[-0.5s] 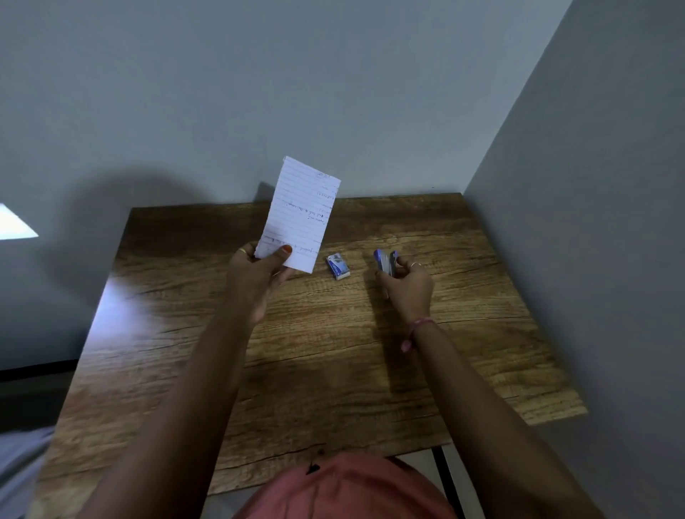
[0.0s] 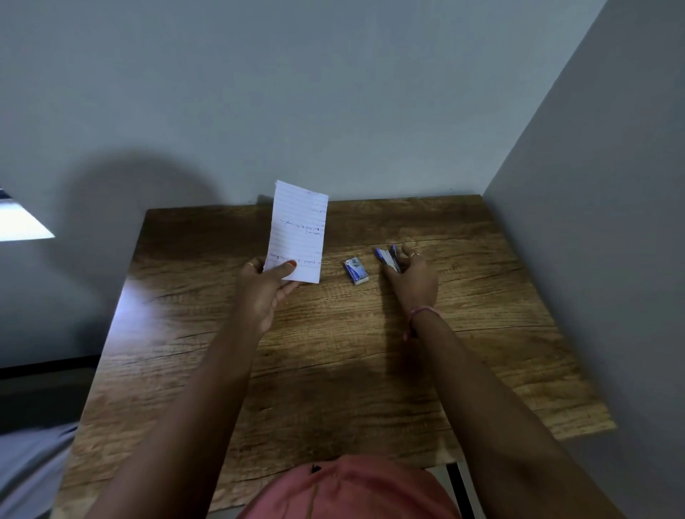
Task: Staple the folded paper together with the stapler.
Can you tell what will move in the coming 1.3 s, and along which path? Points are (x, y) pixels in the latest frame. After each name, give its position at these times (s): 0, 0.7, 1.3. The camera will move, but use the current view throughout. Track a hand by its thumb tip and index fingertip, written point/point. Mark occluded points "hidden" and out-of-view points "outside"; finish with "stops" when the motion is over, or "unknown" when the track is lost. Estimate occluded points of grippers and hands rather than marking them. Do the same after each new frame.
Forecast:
folded lined paper: (298, 231) (298, 283) (304, 285)
left hand: (294, 265)/(282, 257) (299, 300)/(272, 277) (307, 306)/(280, 284)
right hand: (386, 263)/(404, 253) (387, 290)/(417, 275) (388, 298)/(415, 278)

